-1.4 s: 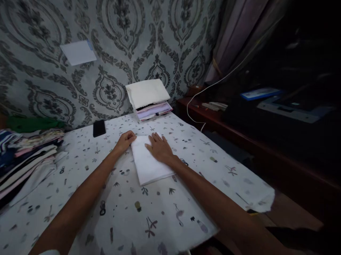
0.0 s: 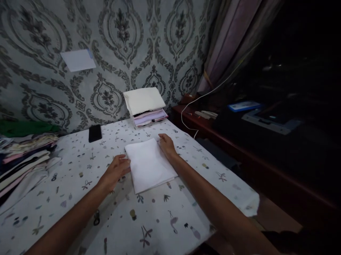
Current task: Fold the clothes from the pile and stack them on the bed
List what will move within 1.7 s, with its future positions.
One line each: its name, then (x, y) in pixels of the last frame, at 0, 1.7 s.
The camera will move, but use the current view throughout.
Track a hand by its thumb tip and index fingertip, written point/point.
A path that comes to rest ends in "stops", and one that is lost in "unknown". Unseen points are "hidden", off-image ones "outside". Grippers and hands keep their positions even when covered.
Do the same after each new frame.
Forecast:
folded white garment: (150, 164) (143, 90)
left hand: (128, 158)/(125, 156) (132, 93)/(128, 86)
right hand: (160, 138)/(155, 134) (153, 91)/(153, 91)

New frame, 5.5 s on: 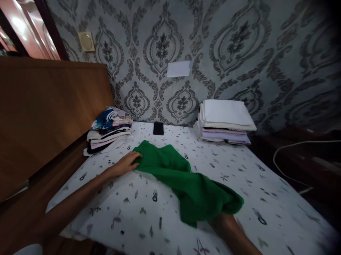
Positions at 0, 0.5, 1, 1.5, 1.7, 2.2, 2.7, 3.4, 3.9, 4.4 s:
green polo shirt: (184, 181) (191, 187) (184, 193) (187, 201) (185, 200) (185, 191) (175, 180) (175, 181) (168, 191) (165, 186)
left hand: (138, 163)/(144, 158) (134, 155)/(136, 153) (141, 150)/(136, 149) (153, 169)/(148, 165) (153, 173)/(149, 166) (154, 170)/(155, 167) (139, 142)/(140, 140) (127, 187)/(138, 182) (136, 148)/(132, 148) (139, 139)/(137, 140)

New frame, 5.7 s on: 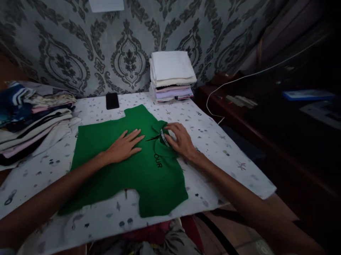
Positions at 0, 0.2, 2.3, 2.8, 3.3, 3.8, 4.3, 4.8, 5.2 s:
green polo shirt: (131, 159) (130, 160) (123, 146) (125, 151) (130, 148) (129, 148) (125, 151) (124, 151) (126, 150)
left hand: (141, 148)/(145, 135) (141, 167)/(146, 152) (66, 176)/(73, 168) (80, 164)/(79, 162) (135, 139)/(134, 140) (136, 145)/(134, 145) (111, 165)/(106, 167) (77, 180)/(78, 173) (90, 131)/(92, 127)
right hand: (165, 133)/(162, 129) (165, 153)/(163, 147) (173, 152)/(177, 154) (172, 160)/(178, 163) (173, 154)/(170, 150) (171, 154)/(167, 147) (150, 159)/(144, 152) (139, 159)/(135, 149) (140, 111)/(141, 107)

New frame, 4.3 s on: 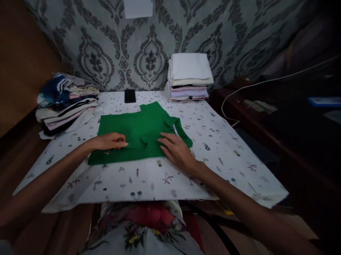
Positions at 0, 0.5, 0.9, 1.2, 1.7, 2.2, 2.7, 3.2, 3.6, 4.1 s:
green polo shirt: (141, 136) (139, 137) (139, 139) (140, 140) (139, 141) (139, 141) (141, 140) (144, 141) (145, 135) (155, 138)
left hand: (129, 145)/(123, 147) (101, 153)/(101, 148) (112, 118)/(112, 115) (110, 117)/(111, 117) (102, 126)/(108, 127) (118, 120)/(119, 112) (103, 115)/(108, 115) (103, 125)/(100, 125) (108, 113)/(104, 110) (150, 117)/(144, 121)
right hand: (162, 145)/(157, 140) (152, 146)/(149, 137) (156, 106)/(157, 102) (157, 102)/(157, 102) (173, 130)/(169, 128) (149, 119)/(151, 115) (140, 128)/(139, 122) (99, 159)/(98, 157) (114, 146)/(113, 144) (144, 146)/(145, 144)

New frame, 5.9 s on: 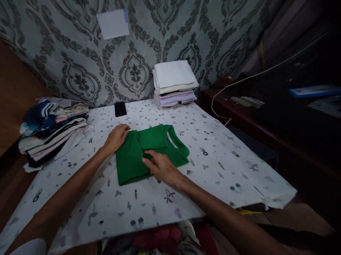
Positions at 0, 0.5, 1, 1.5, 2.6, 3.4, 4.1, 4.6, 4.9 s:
green polo shirt: (150, 152) (149, 152) (150, 152) (149, 151) (149, 152) (151, 149) (151, 151) (151, 152) (158, 146)
left hand: (128, 130)/(131, 130) (131, 132)/(132, 132) (142, 168)/(137, 163) (140, 172)/(141, 169) (123, 139)/(124, 140) (136, 171)/(138, 175) (142, 179)/(145, 163) (126, 152)/(123, 149) (151, 133)/(148, 127)
right hand: (142, 158)/(141, 155) (138, 140)/(135, 139) (141, 142)/(137, 140) (132, 136)/(138, 143) (139, 142)/(133, 138) (148, 160)/(140, 164) (124, 148)/(128, 139) (129, 146)/(130, 137) (154, 124)/(147, 125)

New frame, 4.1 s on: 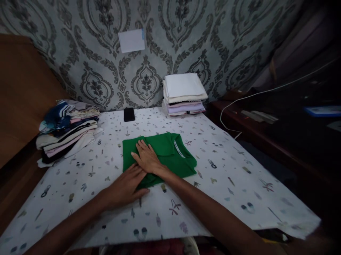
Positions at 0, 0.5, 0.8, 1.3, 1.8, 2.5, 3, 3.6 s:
green polo shirt: (158, 158) (158, 159) (166, 154) (171, 154) (174, 153) (169, 156) (174, 156) (170, 150)
left hand: (147, 186)/(151, 170) (134, 157)/(130, 154) (160, 140)/(157, 134) (176, 148)/(173, 134) (177, 152)/(179, 142) (165, 124)/(164, 121) (163, 155)/(161, 157) (163, 148)/(157, 143)
right hand: (132, 152)/(135, 144) (137, 151)/(138, 142) (163, 132)/(155, 132) (181, 131)/(175, 129) (167, 157)/(167, 139) (180, 168)/(181, 153) (170, 138)/(170, 127) (182, 133)/(181, 132)

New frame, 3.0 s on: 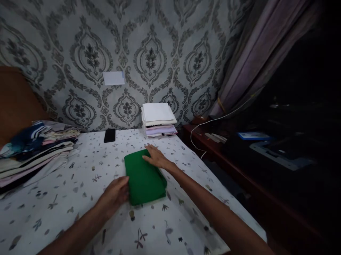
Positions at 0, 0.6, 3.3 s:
green polo shirt: (144, 177) (140, 171) (167, 141)
left hand: (131, 176)/(130, 178) (130, 169)/(128, 165) (29, 142)/(30, 137)
right hand: (143, 159)/(144, 148) (152, 154)/(153, 153) (155, 148)/(155, 145)

